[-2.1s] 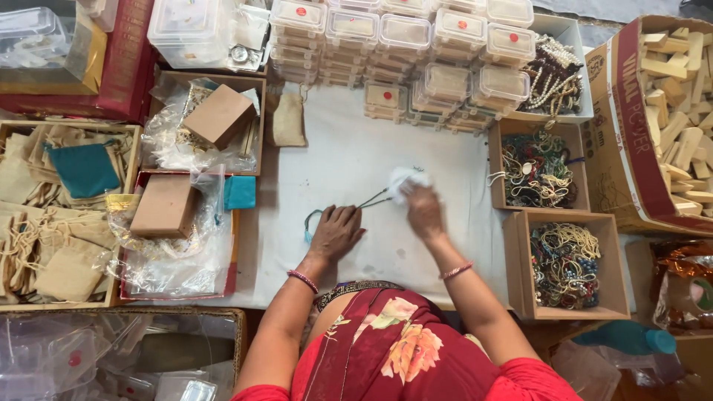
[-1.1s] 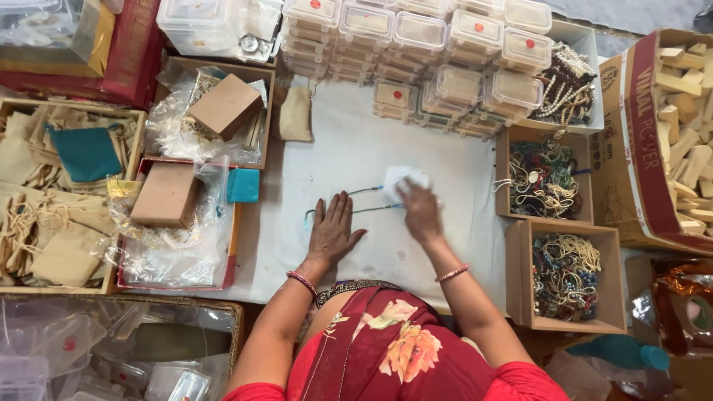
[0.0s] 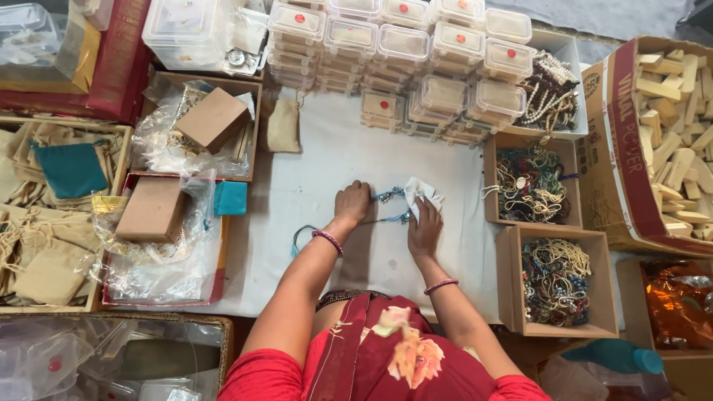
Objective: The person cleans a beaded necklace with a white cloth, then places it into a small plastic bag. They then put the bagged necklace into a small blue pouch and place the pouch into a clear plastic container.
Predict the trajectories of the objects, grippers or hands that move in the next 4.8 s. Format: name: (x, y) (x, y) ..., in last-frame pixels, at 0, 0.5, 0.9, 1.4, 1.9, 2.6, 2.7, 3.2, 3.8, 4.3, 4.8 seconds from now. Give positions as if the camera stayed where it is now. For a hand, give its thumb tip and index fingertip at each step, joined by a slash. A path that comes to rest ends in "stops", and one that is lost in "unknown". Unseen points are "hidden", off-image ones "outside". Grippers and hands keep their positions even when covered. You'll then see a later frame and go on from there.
blue beaded necklace: (389, 204) (385, 204) (366, 204) (356, 213) (367, 199) (359, 202) (358, 204) (354, 199) (342, 189) (360, 226) (344, 200)
white cloth: (422, 195) (420, 195) (400, 187) (380, 187) (394, 214) (408, 204) (408, 207) (390, 220) (370, 202) (341, 187) (378, 224)
left hand: (369, 198)/(366, 192) (349, 208)/(354, 202) (346, 212)/(349, 199) (347, 224)/(341, 197) (358, 238)/(339, 196) (349, 215)/(316, 188) (352, 218)/(324, 186) (355, 216)/(341, 181) (352, 219)/(340, 182) (352, 220)/(329, 178) (350, 220)/(326, 176)
right hand: (410, 213)/(417, 197) (407, 211)/(414, 196) (399, 204)/(389, 193) (383, 208)/(370, 192) (405, 231)/(391, 221) (401, 225)/(387, 208) (402, 227)/(390, 211) (384, 239)/(374, 221) (368, 225)/(352, 206) (359, 203)/(343, 186) (379, 245)/(366, 225)

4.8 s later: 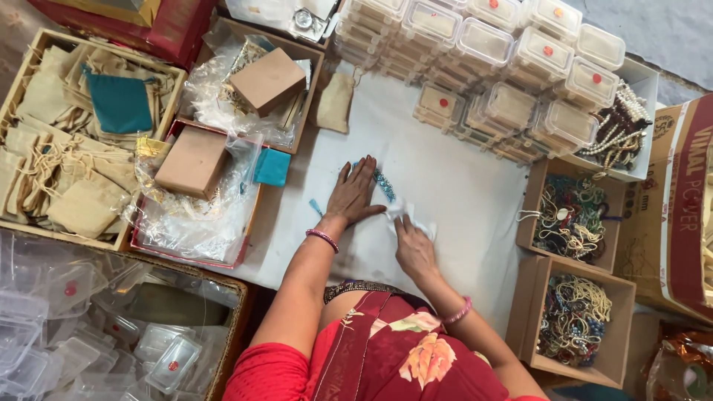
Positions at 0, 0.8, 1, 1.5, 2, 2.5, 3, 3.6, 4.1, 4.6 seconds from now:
blue beaded necklace: (383, 187) (379, 182) (383, 195) (378, 212) (398, 205) (409, 203) (393, 206) (428, 204) (415, 206) (415, 206)
white cloth: (410, 219) (399, 201) (409, 219) (400, 201) (434, 192) (446, 209) (435, 194) (510, 215) (504, 216) (504, 216)
left hand: (384, 209)/(371, 159) (377, 202)/(371, 159) (379, 201)/(374, 160) (379, 220)/(373, 171) (354, 216)/(359, 210) (349, 215)/(356, 206) (347, 226)/(358, 203) (349, 213)/(360, 201) (335, 202)/(343, 181) (359, 216)/(350, 191)
right hand: (406, 241)/(397, 217) (397, 219)/(390, 200) (405, 241)/(399, 222) (391, 208)/(378, 192) (436, 209)/(430, 191) (449, 230)/(438, 213) (418, 206)/(408, 189) (463, 208)/(474, 187) (438, 216)/(454, 199) (415, 220)/(433, 194)

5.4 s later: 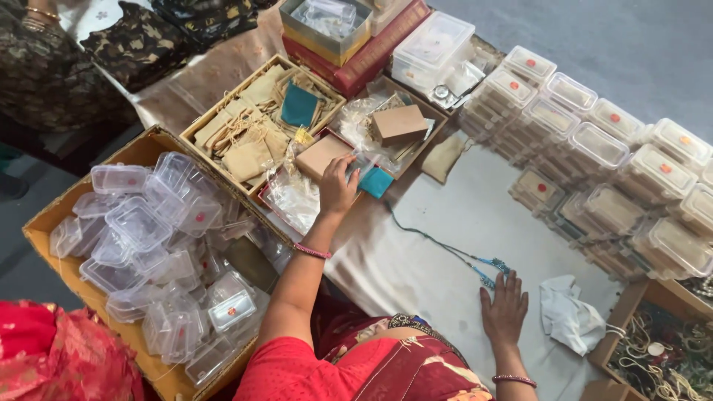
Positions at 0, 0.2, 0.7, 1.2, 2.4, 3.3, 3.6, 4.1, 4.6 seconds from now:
small brown cardboard box: (323, 156) (323, 156) (323, 156) (323, 156) (323, 156) (323, 156) (323, 156) (337, 162) (336, 153)
crumpled bundle of clear plastic bags: (296, 198) (296, 198) (299, 201) (299, 199) (305, 198) (318, 206) (325, 214) (327, 215) (332, 205)
left hand: (357, 170)/(353, 157) (364, 172)/(360, 160) (362, 178)/(353, 174) (347, 167)/(340, 160) (332, 208)/(321, 203) (301, 195)/(280, 180) (325, 183)/(318, 173) (345, 189)/(322, 162) (340, 154)/(315, 143)
right hand: (482, 290)/(501, 273) (483, 289)/(503, 272) (485, 288)/(502, 271) (486, 288)/(504, 271) (486, 287)/(504, 271) (327, 250)/(321, 219) (331, 243)/(330, 207) (332, 241)/(332, 213) (332, 242)/(332, 217)

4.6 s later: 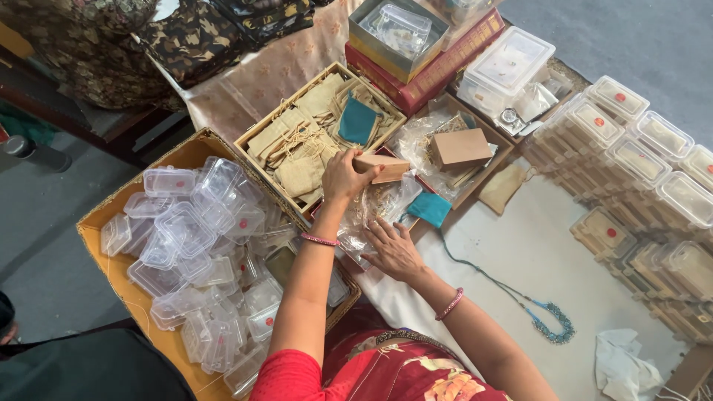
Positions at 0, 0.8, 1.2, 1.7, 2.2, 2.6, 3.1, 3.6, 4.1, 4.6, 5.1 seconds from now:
small clear plastic bag: hidden hidden hidden hidden hidden hidden hidden (324, 206) (326, 205) (326, 217) (407, 235)
crumpled bundle of clear plastic bags: (368, 217) (368, 234) (372, 230) (364, 232) (356, 236) (357, 233) (354, 231) (355, 218) stops
left hand: (383, 167)/(357, 151) (377, 206)/(372, 195) (374, 193)/(369, 182) (368, 192)/(359, 185) (349, 220)/(345, 209) (348, 222)/(335, 198) (343, 216)/(335, 207) (333, 217)/(323, 219) (337, 221)/(330, 215) (334, 218)/(332, 220) (408, 231)/(401, 228)
right hand: (364, 256)/(365, 229) (381, 220)/(379, 202) (383, 220)/(389, 200) (370, 224)/(384, 202) (369, 222)/(352, 212) (381, 225)/(378, 222) (372, 230)/(356, 219) (372, 227)/(356, 213) (366, 230)/(354, 217) (370, 230)/(359, 213) (407, 246)/(414, 229)

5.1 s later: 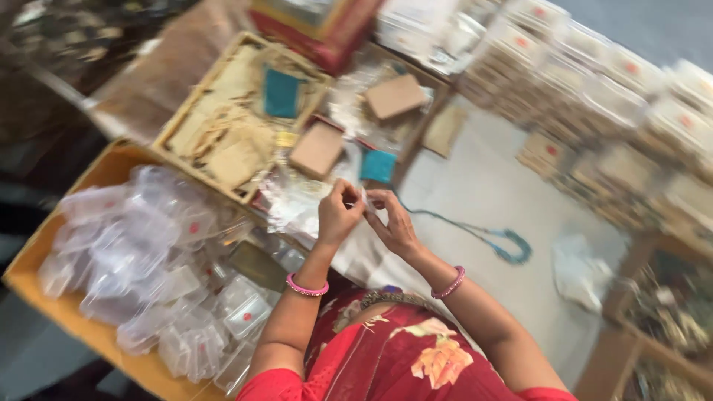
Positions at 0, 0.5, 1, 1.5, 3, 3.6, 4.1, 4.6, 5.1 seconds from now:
blue beaded necklace: (496, 239) (496, 239) (488, 232) (516, 244) (508, 241) (511, 241) (511, 238) (512, 252) (511, 254)
small clear plastic bag: (363, 200) (428, 244) (434, 246) (446, 244) hidden hidden hidden hidden hidden
left hand: (364, 196)/(356, 195) (423, 242)/(431, 242) (427, 247)/(436, 241) (443, 252)/(445, 236) (396, 197)/(375, 175) (410, 183)/(397, 156) (410, 176)/(393, 153) (443, 255)/(450, 224) (450, 211)/(454, 220)
right hand: (367, 211)/(369, 193) (479, 243)/(480, 235) (494, 239)/(492, 215) (468, 241)/(472, 237) (484, 244)/(486, 237) (483, 247)/(485, 238) (483, 245)/(486, 236) (473, 242)/(474, 236) (447, 237)/(447, 226)

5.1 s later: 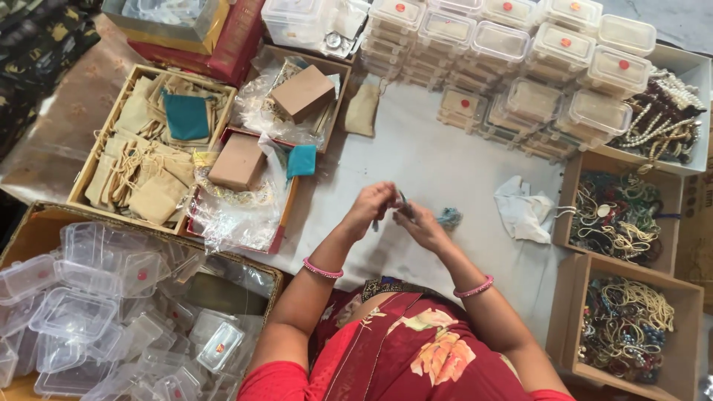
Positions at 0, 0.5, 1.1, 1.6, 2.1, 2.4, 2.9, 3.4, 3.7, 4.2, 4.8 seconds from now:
blue beaded necklace: (440, 217) (405, 219) (397, 234) (398, 215) (396, 212) (399, 211) (397, 211) (402, 216) (399, 218) (409, 215) (406, 220)
small clear plastic bag: hidden hidden hidden hidden hidden hidden hidden hidden (324, 168) (392, 199) (402, 206)
left hand: (391, 191)/(398, 198) (394, 204)/(396, 216) (391, 199)/(391, 193) (394, 205)/(401, 212) (390, 202)/(399, 209) (394, 206)/(400, 209) (392, 211)/(392, 211) (340, 200)/(343, 193) (320, 181)/(321, 177) (382, 204)/(391, 188) (400, 211)/(399, 198)
right hand: (396, 216)/(394, 206) (406, 207)/(410, 207) (386, 236)/(385, 234) (410, 202)/(400, 202) (408, 209)/(403, 201) (404, 211)/(404, 200) (402, 213)/(404, 203) (404, 221)/(407, 209) (401, 223)/(403, 211) (412, 219)/(413, 209) (408, 226)/(404, 211)

